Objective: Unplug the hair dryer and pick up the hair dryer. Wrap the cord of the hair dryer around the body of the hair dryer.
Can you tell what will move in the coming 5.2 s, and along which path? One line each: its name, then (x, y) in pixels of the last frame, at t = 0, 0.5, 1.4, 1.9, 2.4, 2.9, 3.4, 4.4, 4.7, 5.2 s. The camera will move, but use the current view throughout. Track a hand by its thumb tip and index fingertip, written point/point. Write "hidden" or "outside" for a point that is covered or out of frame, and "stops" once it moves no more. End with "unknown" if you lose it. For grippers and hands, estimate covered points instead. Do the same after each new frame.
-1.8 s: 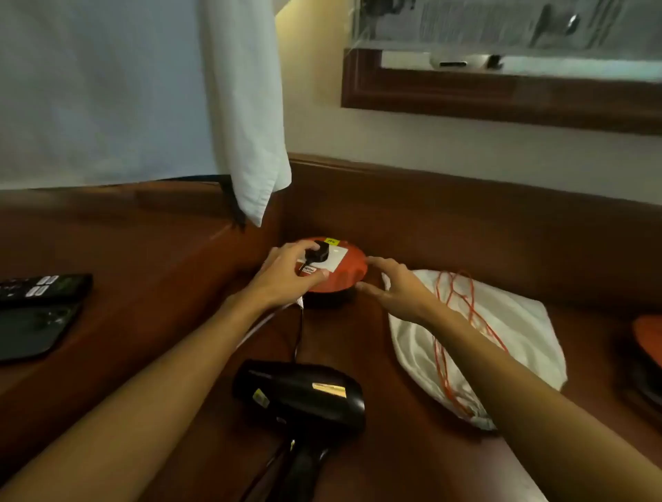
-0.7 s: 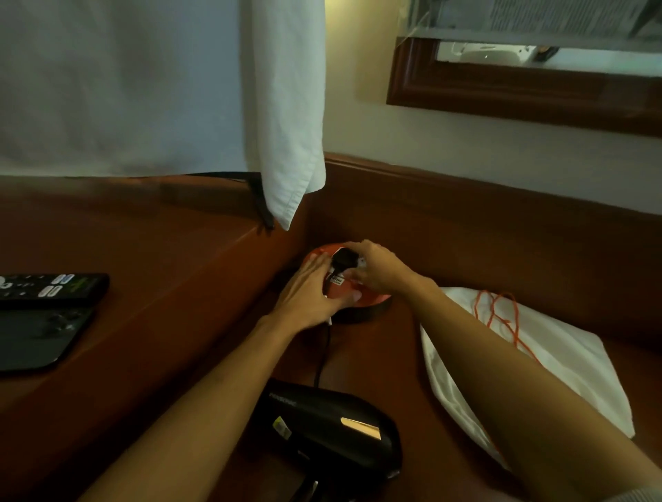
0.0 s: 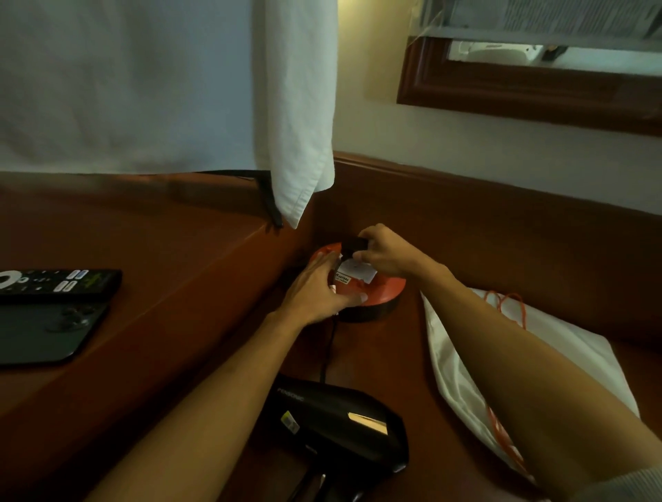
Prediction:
black hair dryer: (341, 431) (341, 431) (338, 418) (424, 397) (555, 270) (511, 331) (457, 335) (474, 444) (478, 474) (488, 486)
black power plug with cord: (354, 247) (405, 307) (417, 332) stops
left hand: (371, 298)/(341, 246) (358, 348)/(327, 273) outside/(326, 479) outside/(437, 490) (556, 357)/(562, 346) (649, 413)/(575, 362) (609, 492)/(592, 485) outside/(550, 454) outside/(544, 495) outside/(574, 488)
right hand: (354, 253)/(360, 238) (395, 312)/(415, 317) (377, 482)/(384, 418) (487, 471)/(504, 386) outside outside (574, 464)/(556, 426) outside outside outside/(585, 494)

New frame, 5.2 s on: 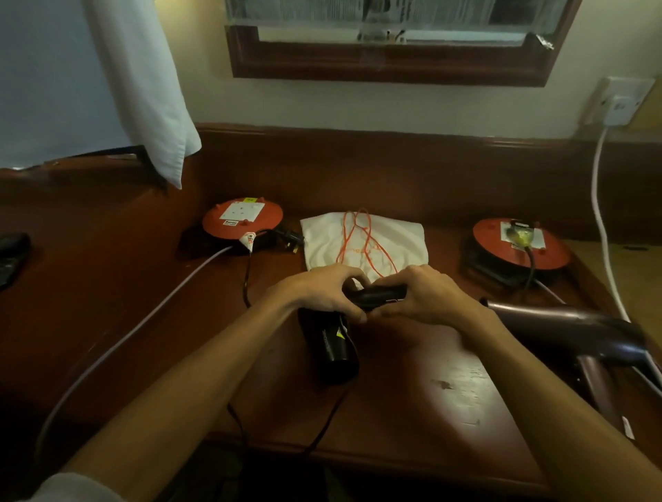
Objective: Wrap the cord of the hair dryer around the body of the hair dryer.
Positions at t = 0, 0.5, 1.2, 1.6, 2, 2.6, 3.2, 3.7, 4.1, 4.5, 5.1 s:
black hair dryer: (336, 314) (335, 309) (322, 328) (319, 341) (319, 342) (322, 341) (324, 330) (317, 330) (319, 335) (330, 341) (325, 342)
left hand: (366, 318)/(370, 290) (363, 298)/(362, 280) (346, 316)/(354, 298) (346, 348)/(358, 306) (351, 349)/(356, 324) (356, 346)/(360, 317) (348, 332)/(361, 305) (339, 327)/(343, 302) (342, 334)/(351, 311) (354, 346)/(353, 305) (349, 346)/(359, 312)
right hand: (372, 310)/(370, 288) (354, 341)/(360, 344) (390, 328)/(394, 339) (389, 297)/(377, 306) (361, 308)/(354, 325) (395, 315)/(386, 322) (372, 369)/(358, 359) (358, 344)/(350, 337) (363, 319)/(384, 321) (364, 300)/(365, 310) (401, 303)/(408, 314)

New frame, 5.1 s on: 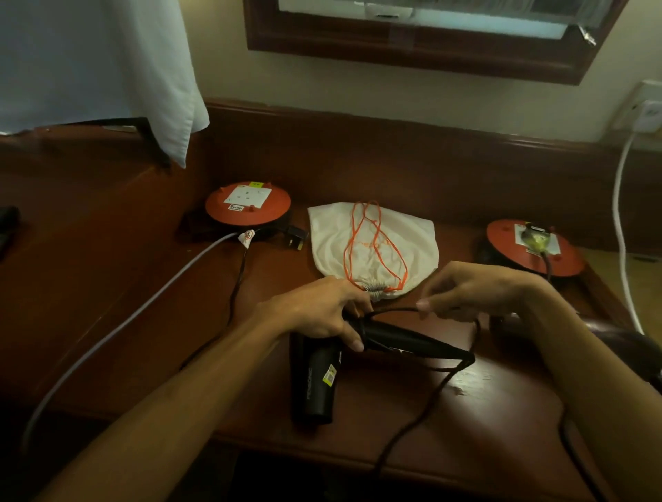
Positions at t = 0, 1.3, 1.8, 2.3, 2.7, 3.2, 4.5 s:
black hair dryer: (336, 342) (331, 326) (329, 338) (330, 342) (327, 337) (334, 331) (336, 336)
left hand: (363, 347)/(372, 311) (355, 318)/(357, 297) (353, 337)/(360, 308) (361, 347)/(367, 321) (355, 339)/(369, 310) (369, 329)/(375, 298) (363, 332)/(366, 307)
right hand: (421, 305)/(425, 317) (378, 333)/(372, 326) (371, 325)/(380, 328) (374, 304)/(367, 313) (392, 301)/(378, 304) (386, 347)/(382, 359) (380, 304)/(390, 317)

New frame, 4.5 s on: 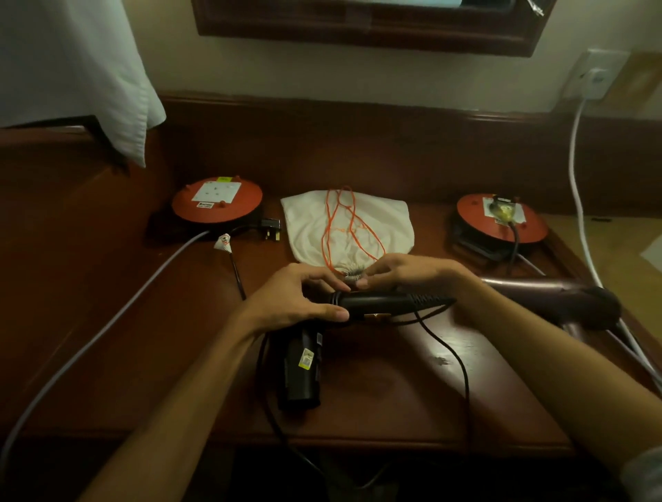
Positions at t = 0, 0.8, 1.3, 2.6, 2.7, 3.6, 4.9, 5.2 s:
black hair dryer: (321, 323) (326, 328) (329, 329) (307, 315) (305, 323) (320, 338) (323, 335) (319, 329)
left hand: (347, 315)/(347, 290) (368, 315)/(366, 294) (370, 315)/(365, 290) (319, 293)/(330, 280) (322, 302)/(332, 287) (370, 332)/(365, 298) (369, 319)/(370, 301) (356, 309)/(361, 295)
right hand: (361, 287)/(372, 298) (372, 283)/(376, 292) (398, 300)/(402, 307) (365, 330)/(379, 353) (356, 317)/(364, 324) (367, 294)/(360, 304) (370, 367)/(359, 364) (375, 342)/(369, 335)

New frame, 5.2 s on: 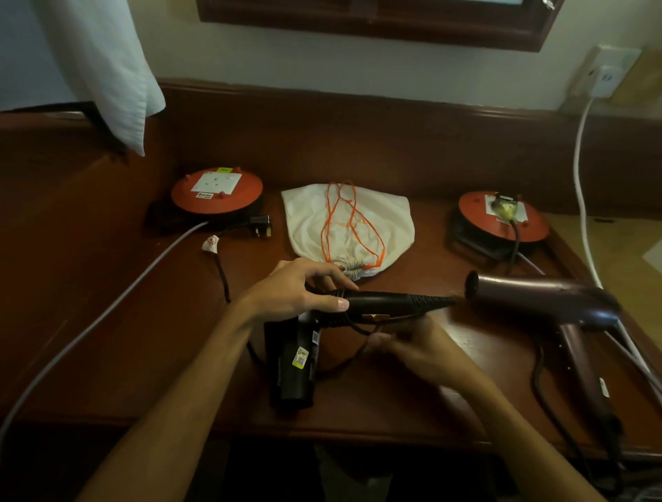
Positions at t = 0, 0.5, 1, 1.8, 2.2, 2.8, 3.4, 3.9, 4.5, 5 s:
black hair dryer: (316, 323) (310, 332) (313, 332) (319, 351) (298, 344) (279, 343) (269, 341) (270, 350) (265, 341) (250, 330)
black power plug with cord: (260, 225) (260, 225) (260, 225) (260, 225) (260, 225) (257, 231) (250, 228) (247, 228) (249, 225) (274, 235)
left hand: (353, 303)/(358, 289) (359, 328)/(356, 294) (351, 334)/(355, 295) (363, 360)/(366, 291) (334, 342)/(331, 321) (322, 357)/(317, 308) (313, 306)/(309, 298) (320, 347)/(304, 312) (310, 327)/(309, 280) (292, 311)/(279, 283)
right hand: (371, 337)/(365, 330) (357, 321)/(358, 322) (377, 300)/(379, 305) (359, 281)/(355, 293) (364, 301)/(337, 303) (354, 351)/(316, 322) (322, 356)/(333, 367) (312, 300)/(326, 297) (310, 276)/(304, 283) (342, 319)/(311, 318)

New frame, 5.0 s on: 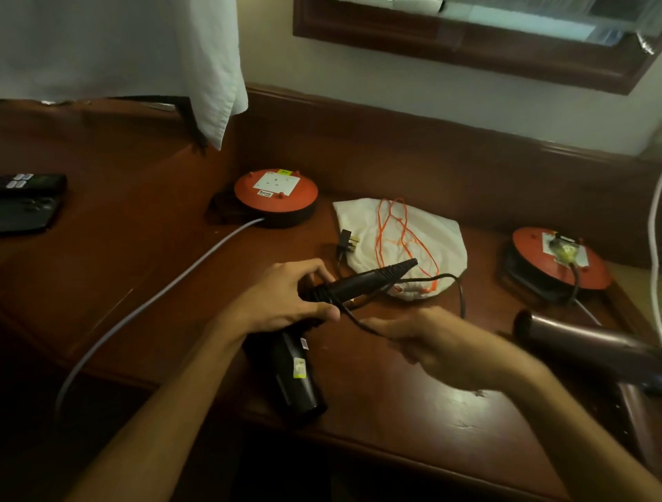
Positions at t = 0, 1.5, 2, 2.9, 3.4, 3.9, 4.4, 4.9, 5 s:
black hair dryer: (302, 328) (303, 343) (293, 323) (277, 317) (312, 343) (304, 335) (288, 320) (278, 322) (280, 329)
black power plug with cord: (346, 241) (350, 223) (378, 234) (398, 245) (392, 242) (401, 263) (413, 290) (411, 292) (408, 286)
left hand: (345, 317)/(334, 288) (351, 328)/(349, 297) (340, 302)/(334, 280) (312, 295)/(313, 271) (361, 342)/(345, 306) (353, 309)/(351, 284) (330, 289)/(328, 269) (322, 292)/(321, 276) (324, 298)/(324, 281)
right hand: (394, 333)/(362, 327) (366, 297)/(350, 312) (353, 293)/(324, 286) (338, 304)/(341, 308) (342, 289)/(363, 300) (353, 282)/(351, 299) (354, 315)/(319, 301) (346, 323)/(352, 343) (340, 319)/(349, 337)

